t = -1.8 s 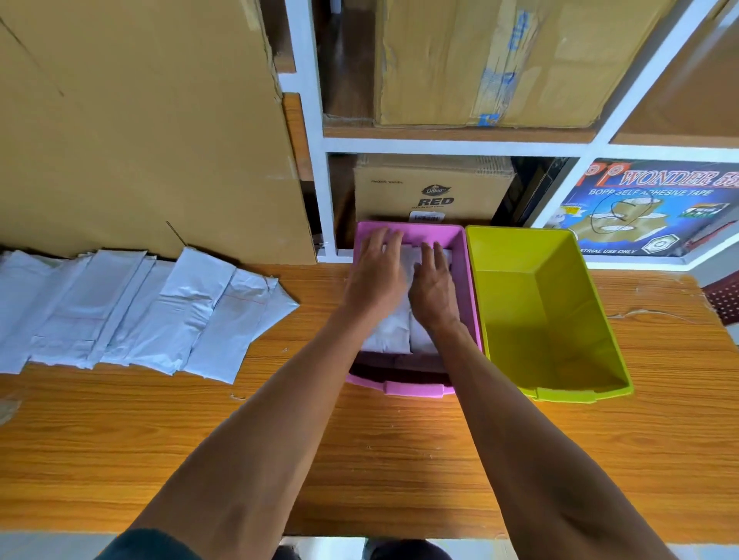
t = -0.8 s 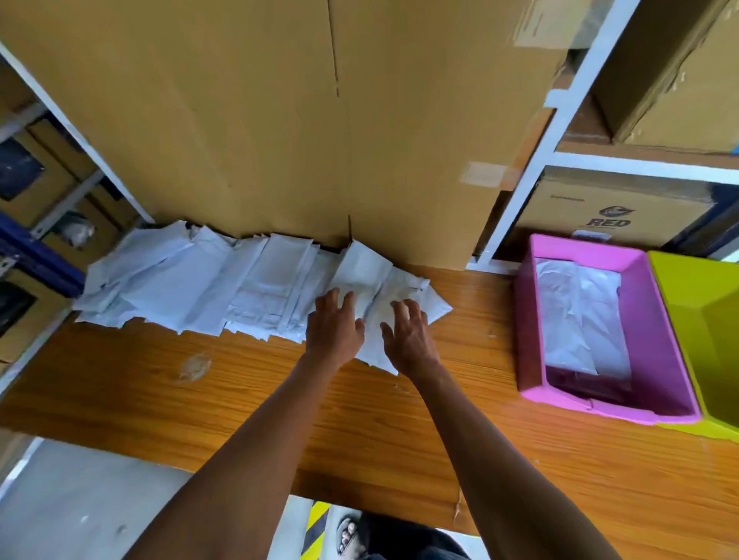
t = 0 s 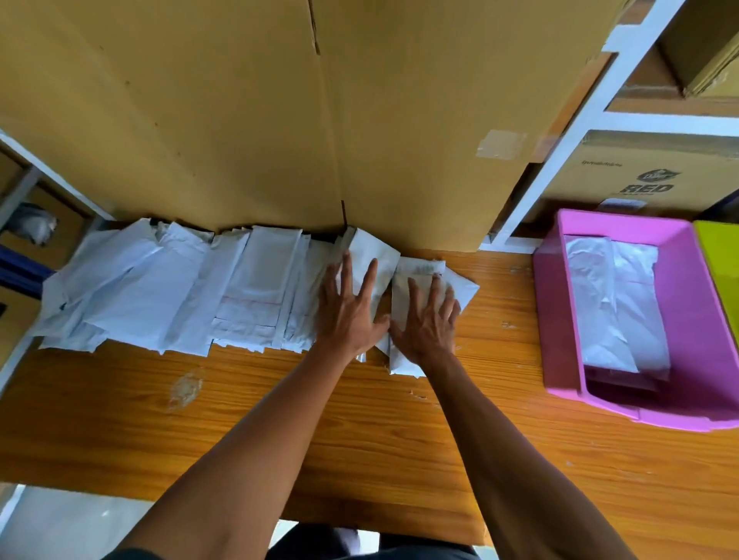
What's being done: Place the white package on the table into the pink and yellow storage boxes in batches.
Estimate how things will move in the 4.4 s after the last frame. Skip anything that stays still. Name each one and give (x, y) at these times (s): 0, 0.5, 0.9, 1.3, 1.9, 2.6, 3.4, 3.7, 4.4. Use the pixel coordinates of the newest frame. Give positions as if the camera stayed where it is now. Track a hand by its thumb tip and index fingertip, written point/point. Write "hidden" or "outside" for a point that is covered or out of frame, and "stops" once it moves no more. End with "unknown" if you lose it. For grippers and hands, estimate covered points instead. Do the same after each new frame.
white package: (361, 291) (359, 297) (364, 297) (380, 304) (401, 320) (405, 330) (496, 308) (572, 296) (616, 296)
white package: (415, 314) (426, 322) (439, 325) (452, 325) (466, 332) (473, 345) (595, 341) (689, 337) (722, 305)
left hand: (391, 318)/(371, 260) (384, 326)/(369, 271) (383, 324)/(373, 269) (391, 330)/(391, 274) (422, 337)/(418, 291) (422, 351)/(422, 300) (515, 321)/(500, 260) (592, 308)/(580, 249) (637, 301)/(620, 257)
right hand: (388, 320)/(415, 282) (401, 326)/(425, 294) (419, 330)/(438, 303) (429, 326)/(451, 299) (440, 329)/(463, 302) (453, 344)/(466, 311) (560, 320)/(594, 281) (650, 323)/(692, 282) (681, 294)/(709, 254)

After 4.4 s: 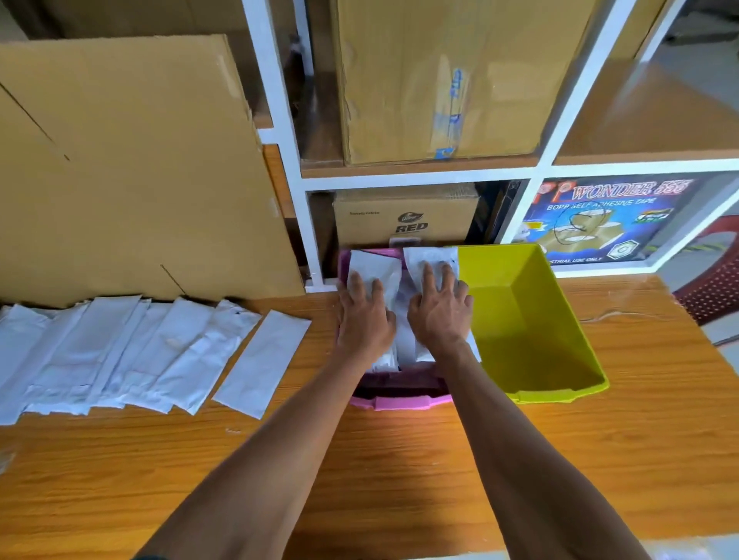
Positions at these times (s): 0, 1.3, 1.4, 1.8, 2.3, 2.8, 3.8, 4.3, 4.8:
white package: (439, 303) (415, 313) (415, 314) (412, 319) (414, 320) stops
flat white package: (263, 363) (263, 363) (263, 363) (263, 363) (263, 363) (263, 363) (263, 363) (263, 363) (286, 365)
left hand: (389, 310)/(373, 278) (383, 314)/(375, 281) (385, 313)/(377, 282) (396, 313)/(377, 288) (392, 299)/(383, 270) (389, 309)/(384, 281) (279, 310)/(283, 296) (196, 372)/(203, 346) (215, 364)/(206, 345)
right hand: (417, 299)/(431, 267) (396, 306)/(405, 281) (396, 308)/(406, 287) (393, 319)/(405, 296) (400, 308)/(406, 280) (397, 311)/(404, 286) (327, 293)/(333, 282) (227, 365)/(244, 337) (243, 369)/(261, 358)

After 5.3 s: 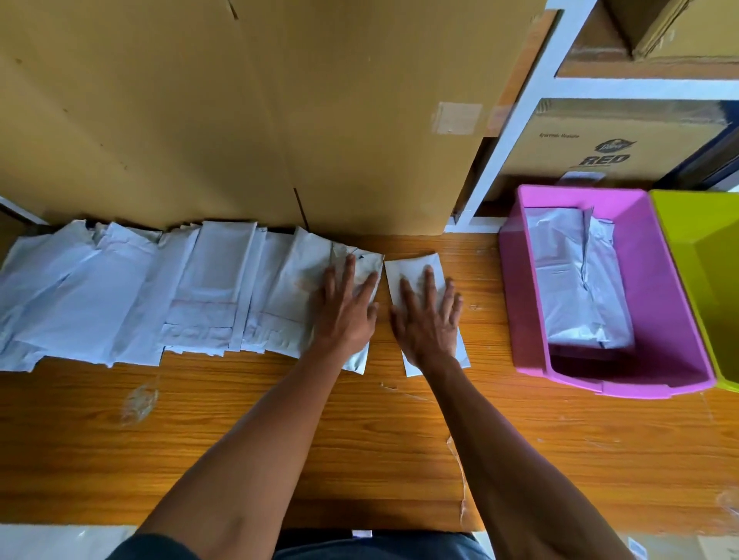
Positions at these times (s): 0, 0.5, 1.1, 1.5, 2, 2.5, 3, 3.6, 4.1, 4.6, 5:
flat white package: (425, 314) (425, 308) (424, 311) (426, 314) (448, 299) (508, 316) (636, 308) (651, 265) (639, 263) (603, 277) (592, 280)
crinkled white package: (350, 306) (349, 312) (348, 319) (349, 323) (362, 306) (408, 328) (541, 311) (577, 272) (558, 278) (565, 281) (560, 278)
left hand: (378, 304)/(374, 267) (372, 300)/(374, 268) (372, 305)/(375, 274) (371, 306)/(374, 273) (386, 290)/(389, 252) (439, 310)/(447, 263) (580, 286)/(591, 239) (616, 243)/(605, 208) (595, 262)/(586, 221) (583, 241)/(566, 206) (605, 256)/(585, 223)
right hand: (393, 308)/(409, 276) (397, 297)/(407, 268) (399, 308)/(407, 277) (400, 312)/(408, 281) (432, 291)/(427, 252) (487, 311)/(491, 263) (631, 299)/(648, 251) (660, 248)/(666, 209) (646, 246)/(651, 207) (603, 253)/(603, 232) (573, 269)/(584, 232)

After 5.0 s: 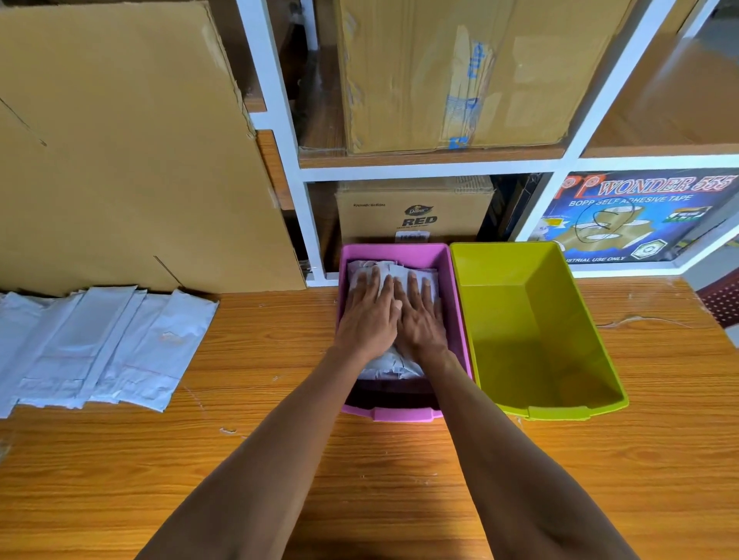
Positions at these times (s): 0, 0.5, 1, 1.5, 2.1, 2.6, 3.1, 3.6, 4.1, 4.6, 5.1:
white package with stain: (167, 349) (167, 349) (167, 349) (167, 349) (167, 349) (167, 349) (167, 349) (167, 349) (178, 347) (193, 351) (195, 359)
smooth white package: (78, 342) (78, 342) (78, 342) (78, 342) (78, 342) (78, 342) (78, 342) (78, 342) (91, 339) (100, 341) (108, 346)
left hand: (395, 297)/(385, 271) (397, 298)/(386, 267) (392, 309)/(387, 273) (392, 310)/(388, 280) (391, 295)/(384, 267) (271, 308)/(271, 287) (112, 381)/(115, 360) (78, 354)/(81, 339) (101, 339)/(93, 308) (126, 329)/(115, 292) (130, 336)/(126, 297)
right hand: (387, 310)/(399, 279) (401, 300)/(408, 278) (400, 301)/(408, 279) (399, 305)/(404, 282) (406, 302)/(412, 284) (315, 299)/(323, 295) (158, 372)/(183, 347) (126, 353)/(160, 324) (135, 335)/(164, 307) (154, 338)/(178, 306) (161, 347)/(179, 315)

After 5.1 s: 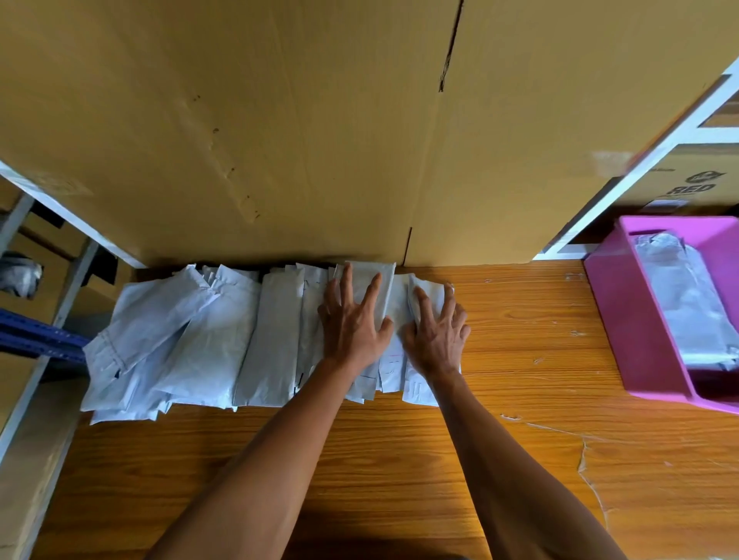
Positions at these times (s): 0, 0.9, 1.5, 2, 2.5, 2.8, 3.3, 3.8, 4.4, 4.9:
white package with stain: (430, 339) (427, 351) (468, 359) (597, 348) outside outside outside outside (719, 304) (703, 300)
smooth white package: (359, 329) (357, 340) (386, 351) (500, 347) (659, 345) (683, 328) (700, 302) (674, 303) (675, 301) (657, 299)
left hand: (389, 319)/(374, 275) (386, 328)/(378, 283) (417, 339)/(412, 289) (542, 336)/(533, 280) (720, 326)/(704, 272) outside/(727, 257) outside/(724, 236) (720, 272)/(691, 238) (720, 277)/(711, 242) (707, 287)/(683, 248)
right hand: (410, 330)/(421, 294) (405, 336)/(412, 297) (448, 342)/(457, 296) (575, 334)/(591, 282) outside outside outside (727, 273)/(735, 238) (701, 289)/(701, 255) (688, 276)/(683, 250)

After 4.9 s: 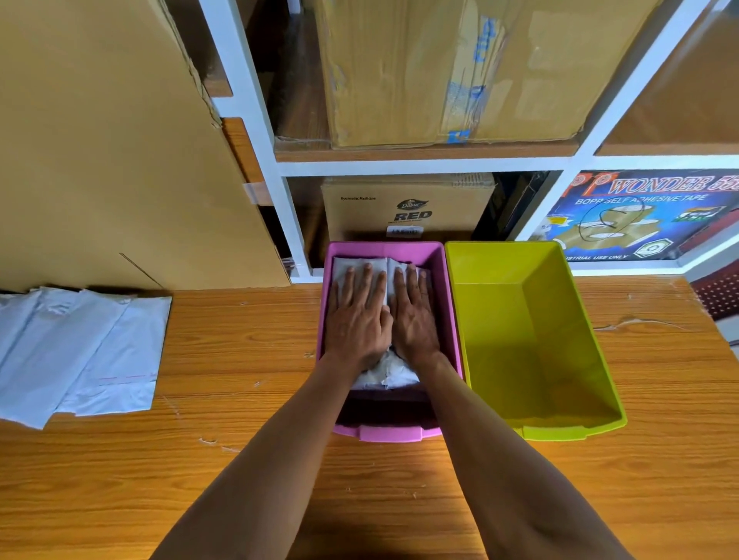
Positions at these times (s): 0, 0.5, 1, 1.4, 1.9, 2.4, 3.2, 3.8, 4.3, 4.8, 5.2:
white package with stain: (406, 322) (410, 324) (408, 322) (408, 323) (417, 295) stops
white package: (62, 357) (62, 357) (62, 357) (62, 357) (62, 357) (62, 357) (62, 357) (77, 348) (85, 350) (93, 351) (94, 353)
white package: (125, 354) (125, 354) (125, 354) (125, 354) (125, 354) (125, 354) (125, 354) (140, 350) (159, 357) stops
left hand: (386, 310)/(378, 272) (390, 304)/(381, 270) (385, 304)/(376, 269) (388, 303)/(378, 271) (334, 310)/(334, 282) (184, 376)/(175, 349) (22, 399)/(12, 367) (69, 357)/(76, 318) (104, 353)/(84, 304) (103, 350)/(95, 311) (104, 349)/(97, 312)
right hand: (386, 299)/(401, 274) (393, 302)/(405, 273) (390, 307)/(402, 279) (393, 307)/(403, 279) (389, 290)/(380, 272) (249, 348)/(232, 331) (89, 377)/(98, 350) (96, 355)/(115, 316) (110, 358)/(134, 318) (110, 350)/(141, 321) (113, 350)/(143, 320)

